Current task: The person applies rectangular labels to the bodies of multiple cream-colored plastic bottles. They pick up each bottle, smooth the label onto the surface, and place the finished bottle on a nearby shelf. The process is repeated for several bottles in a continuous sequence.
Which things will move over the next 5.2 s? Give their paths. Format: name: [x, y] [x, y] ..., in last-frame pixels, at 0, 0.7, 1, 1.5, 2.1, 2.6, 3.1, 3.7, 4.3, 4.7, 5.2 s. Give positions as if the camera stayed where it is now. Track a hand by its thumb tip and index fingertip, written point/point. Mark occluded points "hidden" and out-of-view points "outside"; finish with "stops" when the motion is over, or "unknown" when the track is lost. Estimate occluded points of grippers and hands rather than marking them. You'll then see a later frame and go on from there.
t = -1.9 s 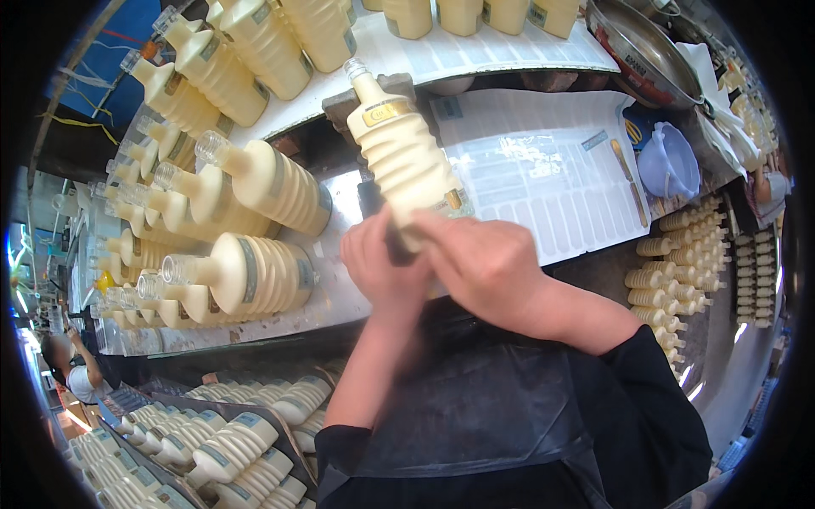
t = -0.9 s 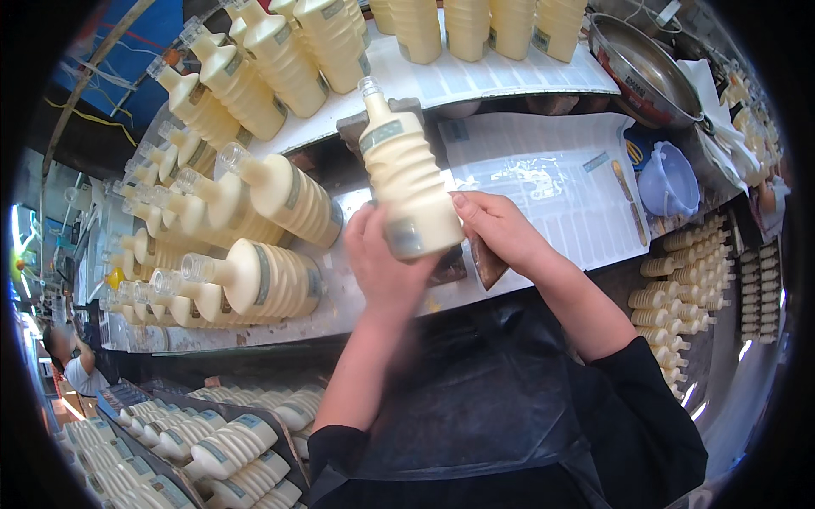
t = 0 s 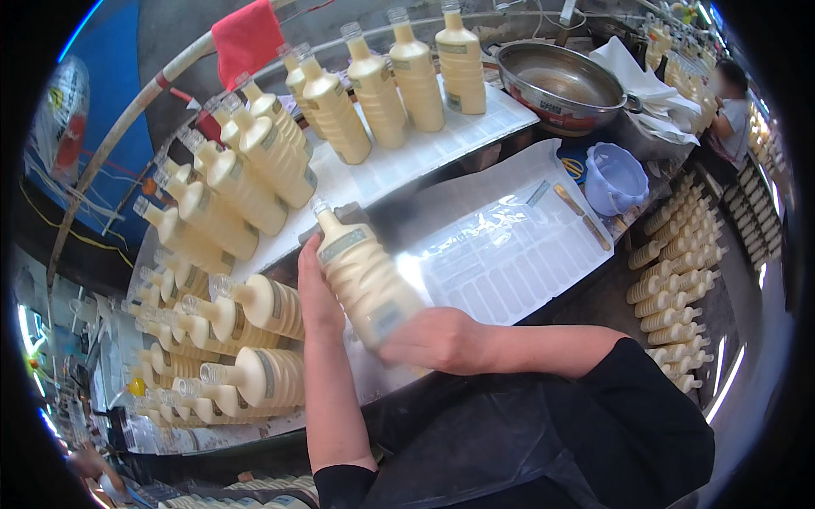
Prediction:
cream ribbed bottle: [367, 280] [387, 170] [404, 110] [395, 112] [408, 111] stops
cream ribbed bottle: hidden hidden hidden hidden [637, 293] [638, 295] [629, 316] [461, 323] [362, 289] [364, 288] [365, 282]
flat brown scraper: [493, 271] [567, 255] [606, 277] [681, 342] hidden hidden [662, 328] [475, 263] hidden hidden hidden
left hand: [305, 247]/[320, 235] [353, 112]/[339, 118] [377, 58]/[363, 67] [344, 68]/[322, 59] [185, 184]/[167, 168] [176, 268]/[168, 257] [497, 263]/[500, 245] [452, 344]/[433, 297] [343, 288]/[318, 264] [349, 303]/[323, 284] [356, 319]/[336, 299]
right hand: [405, 355]/[390, 351] [573, 246]/[565, 226] [614, 264]/[607, 254] [689, 320]/[682, 325] [649, 278]/[658, 280] [644, 289]/[646, 296] [650, 306]/[655, 301] [430, 222]/[423, 216] [412, 312]/[409, 282] [518, 359]/[525, 361] [479, 347]/[476, 352]

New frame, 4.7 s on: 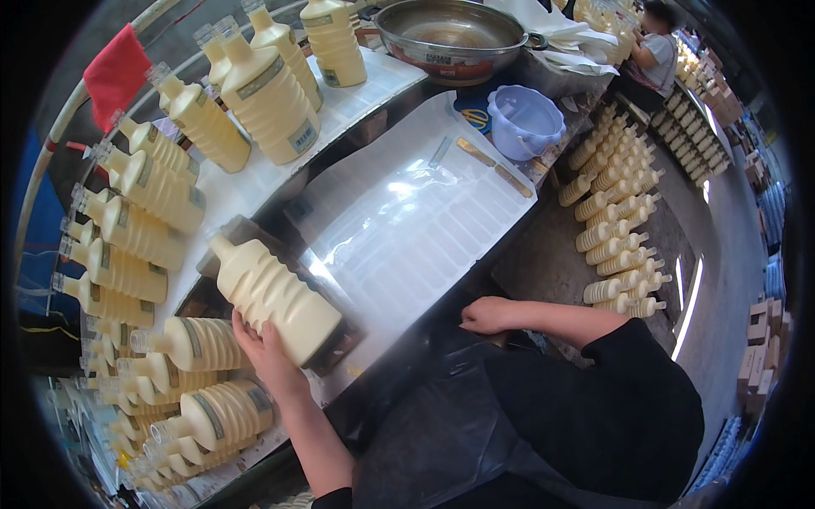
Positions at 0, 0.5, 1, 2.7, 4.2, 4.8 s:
cream ribbed bottle: [276, 300] [274, 292] [267, 299] [283, 276] [272, 308] [269, 306]
flat brown scraper: hidden hidden hidden hidden [505, 212] [524, 217]
left hand: [263, 321]/[237, 306] [276, 335]/[253, 319] [271, 344]/[251, 328] [291, 329]/[263, 318] [276, 334]/[235, 317] [270, 339]/[236, 325]
right hand: [461, 327]/[470, 327] [421, 320]/[420, 326] [418, 305]/[411, 306] [481, 269]/[471, 273] [497, 175]/[493, 164] [521, 184]/[514, 178]

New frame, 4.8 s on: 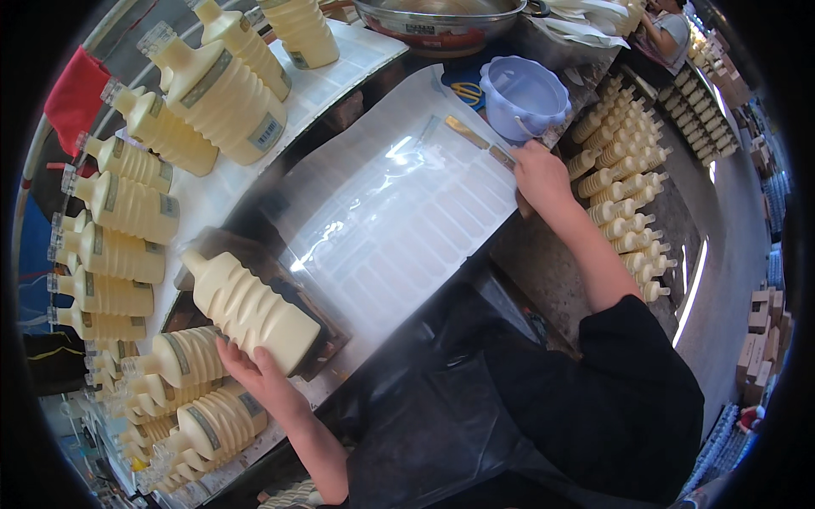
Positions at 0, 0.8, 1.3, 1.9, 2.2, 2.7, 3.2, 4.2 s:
flat brown scraper: [523, 202] [553, 165] [574, 137] [533, 127] [425, 250] [325, 318] [290, 286] [289, 294]
gold label strip: [503, 158] [517, 172] [543, 95] [474, 96] [319, 263] [219, 330] [203, 292] [209, 289]
left hand: [254, 349]/[221, 336] [309, 331]/[291, 315] [361, 312]/[360, 300] [351, 293]/[346, 282] [350, 245]/[330, 243] [222, 311]/[220, 300] [213, 301]/[214, 310] [207, 295]/[205, 287]
right hand: [520, 165]/[512, 158] [532, 188]/[529, 181] [553, 85]/[551, 88] [478, 97]/[489, 97] [339, 227]/[366, 225] [256, 298]/[255, 296] [232, 258]/[248, 256] [225, 276]/[238, 260]

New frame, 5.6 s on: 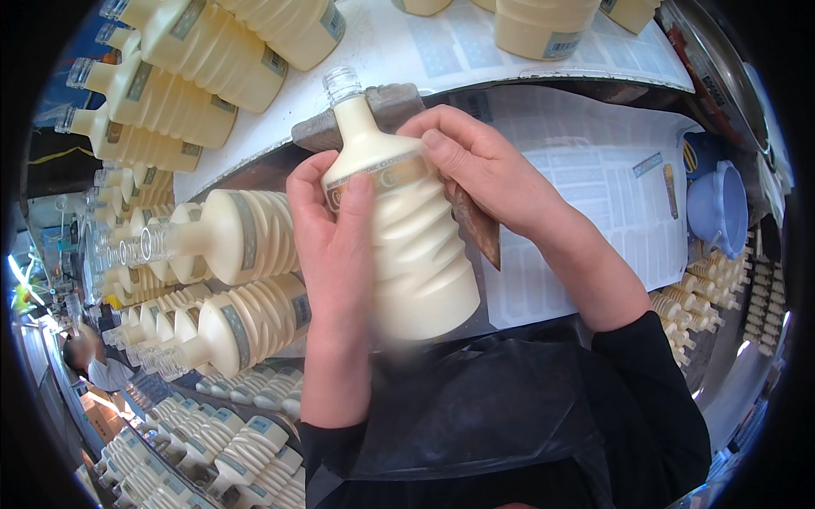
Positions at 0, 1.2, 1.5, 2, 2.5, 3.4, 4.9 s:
flat brown scraper: [475, 225] [489, 220] [472, 235] [472, 236] [470, 236] [466, 156] [480, 230]
left hand: [361, 171]/[339, 155] [354, 169]/[335, 153] [346, 171]/[335, 153] [353, 170]/[337, 153] [354, 171]/[338, 154] [349, 169]/[340, 154] [328, 172]/[356, 150]
right hand: [414, 141]/[407, 140] [441, 138]/[414, 141] [409, 155]/[399, 146] [407, 153]/[401, 145] [410, 154]/[402, 145] [470, 144]/[464, 108] [422, 157]/[412, 142]

